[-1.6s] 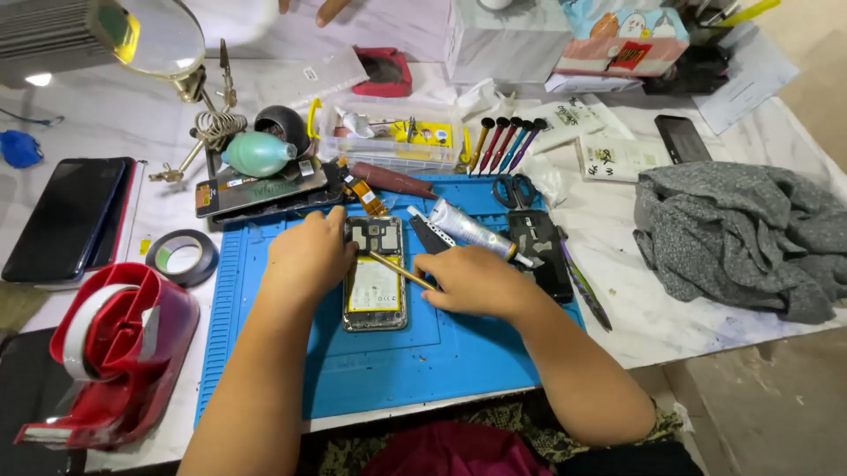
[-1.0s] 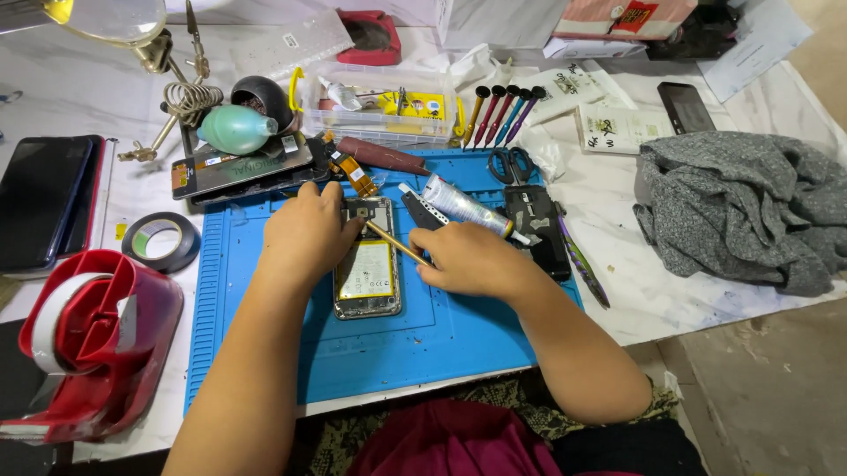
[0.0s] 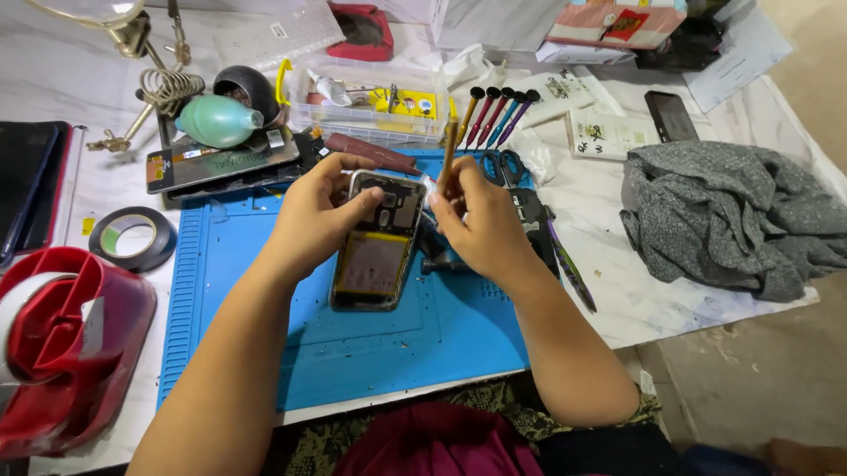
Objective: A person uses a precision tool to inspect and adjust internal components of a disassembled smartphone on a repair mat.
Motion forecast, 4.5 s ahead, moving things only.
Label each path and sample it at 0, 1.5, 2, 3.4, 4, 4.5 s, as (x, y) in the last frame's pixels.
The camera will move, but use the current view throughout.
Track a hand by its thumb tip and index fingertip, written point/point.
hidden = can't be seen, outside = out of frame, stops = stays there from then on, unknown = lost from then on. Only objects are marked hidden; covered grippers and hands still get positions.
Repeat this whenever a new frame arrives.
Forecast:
opened smartphone with exposed battery: (377, 242) (378, 222) (397, 226) (362, 200) (401, 235) (396, 221)
gold-handled precision knife: (447, 159) (491, 186) (509, 185) (441, 239) (496, 204) (504, 181)
left hand: (385, 195)/(379, 172) (375, 183)/(381, 179) (366, 185)/(381, 174) (299, 156)/(332, 146) (364, 188)/(387, 178) (384, 199)/(388, 174)
right hand: (434, 196)/(441, 193) (442, 170)/(438, 171) (455, 163)/(454, 159) (380, 244)/(380, 246) (444, 176)/(445, 165) (456, 166)/(452, 160)

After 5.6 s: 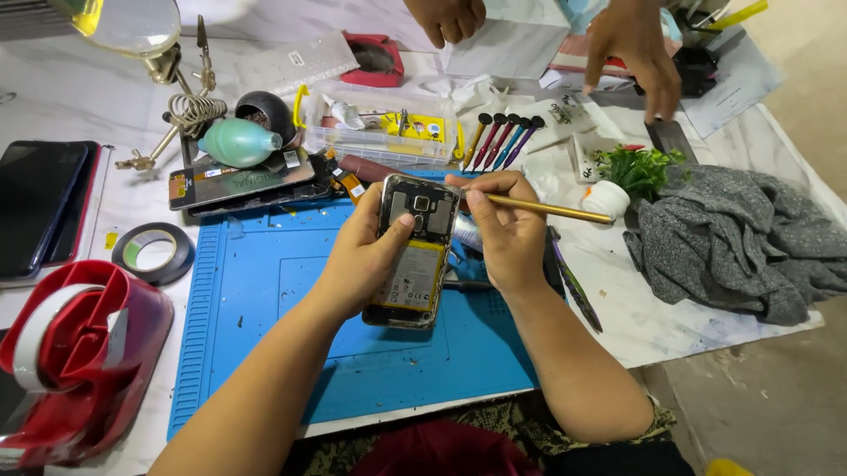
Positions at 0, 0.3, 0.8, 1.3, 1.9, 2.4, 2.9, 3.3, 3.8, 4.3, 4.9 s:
gold-handled precision knife: (535, 206) (547, 208) (552, 207) (547, 198) (545, 203) (552, 196) (546, 194) stops
right hand: (471, 188)/(473, 194) (482, 189)/(493, 196) (487, 188)/(496, 195) (487, 189)/(496, 193) (482, 191)/(488, 193) (496, 186)/(500, 190) (488, 187)/(496, 190) (481, 188)/(490, 190) (486, 186)/(493, 189) stops

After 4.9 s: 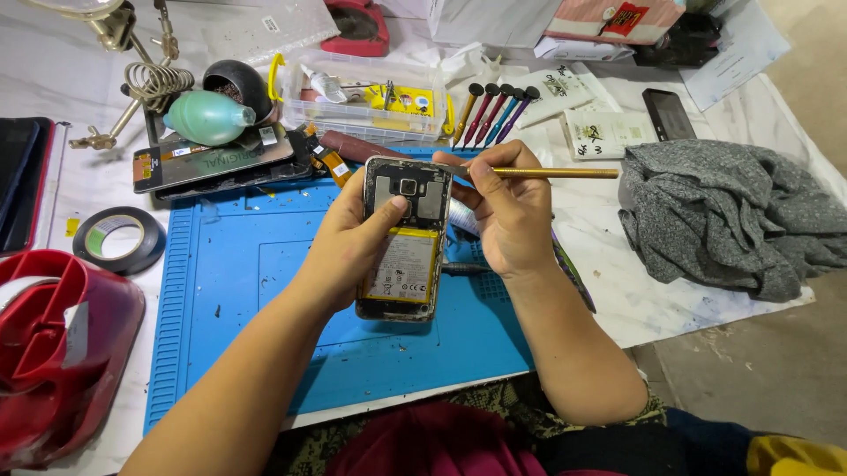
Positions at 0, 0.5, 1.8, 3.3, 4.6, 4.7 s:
right hand: (476, 158)/(480, 165) (475, 162)/(478, 168) (480, 169)/(485, 177) (462, 169)/(472, 171) (480, 170)/(476, 176) (481, 169)/(477, 173)

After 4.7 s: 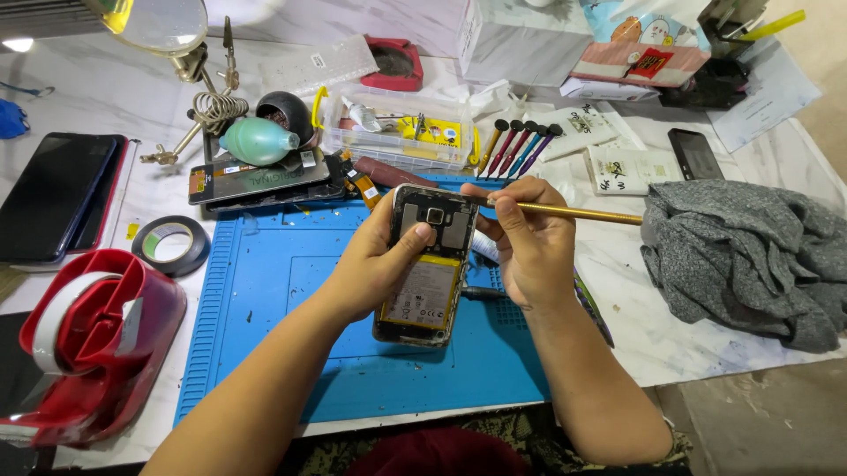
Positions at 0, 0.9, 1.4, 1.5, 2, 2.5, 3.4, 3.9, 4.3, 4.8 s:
gold-handled precision knife: (561, 212) (560, 247) (561, 222) (562, 219) (569, 215) (571, 215) (561, 212) (549, 241) (576, 223) (558, 207)
right hand: (504, 199)/(500, 202) (480, 216)/(481, 219) (491, 208)/(489, 209) (497, 205)/(492, 208) (504, 197)/(497, 203) (512, 199)/(503, 205) (505, 200)/(500, 204) (472, 222)/(473, 221) (518, 203)/(511, 206) (509, 197)/(502, 203)

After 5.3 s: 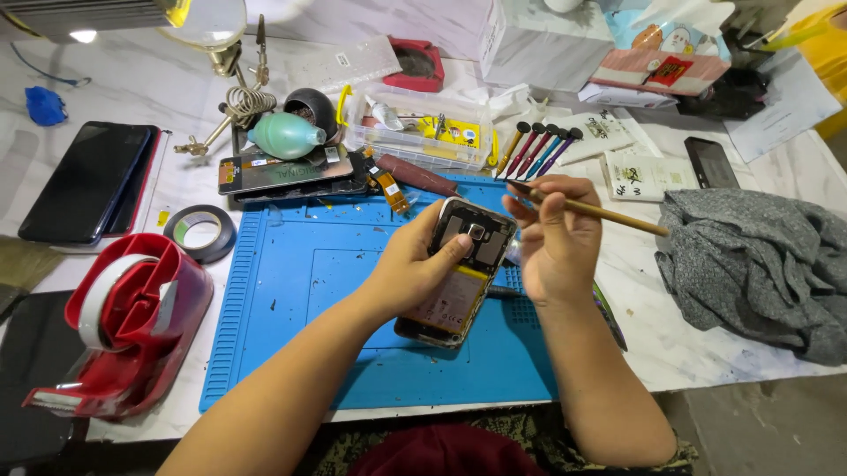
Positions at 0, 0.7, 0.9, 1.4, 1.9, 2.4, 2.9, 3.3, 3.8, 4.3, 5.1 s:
opened smartphone with exposed battery: (457, 271) (444, 252) (448, 256) (447, 259) (450, 264) (462, 285) (457, 270) stops
gold-handled precision knife: (589, 210) (583, 216) (589, 219) (589, 217) (584, 212) (549, 208) (604, 215) (601, 221) (595, 222) stops
left hand: (467, 235)/(472, 222) (440, 210)/(448, 204) (449, 216)/(455, 208) (447, 218)/(455, 212) (451, 221)/(460, 213) (480, 245)/(482, 231) (462, 230)/(466, 221) (453, 224)/(460, 216) stops
right hand: (561, 193)/(546, 191) (530, 196)/(530, 196) (526, 201)/(526, 201) (527, 200)/(528, 202) (524, 203)/(526, 203) (488, 217)/(492, 217) (552, 201)/(551, 203) (534, 200)/(535, 209) (525, 203)/(527, 210) (524, 204)/(526, 207) (538, 204)/(537, 210)

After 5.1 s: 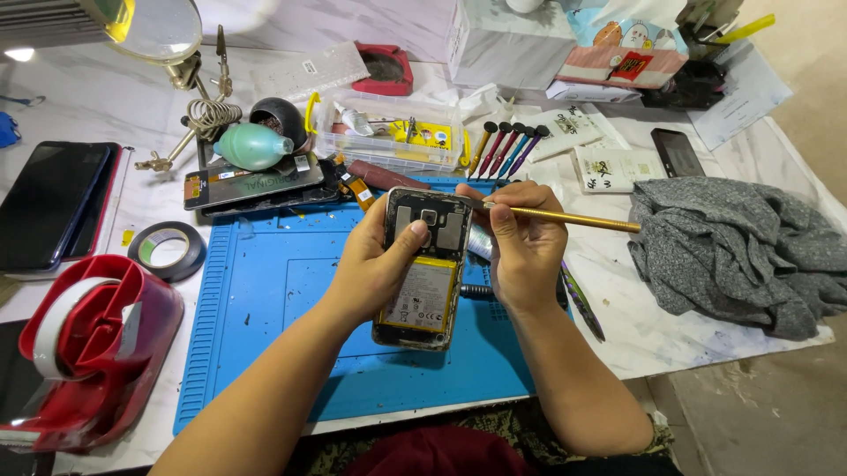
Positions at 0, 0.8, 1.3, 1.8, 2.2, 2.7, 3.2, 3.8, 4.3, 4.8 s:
gold-handled precision knife: (556, 216) (548, 209) (557, 205) (554, 213) (553, 217) (548, 212) (539, 205) (548, 209) (542, 259) (540, 263)
right hand: (502, 200)/(503, 206) (480, 203)/(485, 207) (507, 197)/(503, 202) (500, 200)/(499, 204) (490, 203)/(494, 208) (488, 200)/(489, 202) (490, 199)/(489, 202) (501, 195)/(503, 193) (474, 224)/(480, 223) (468, 229)/(475, 231)

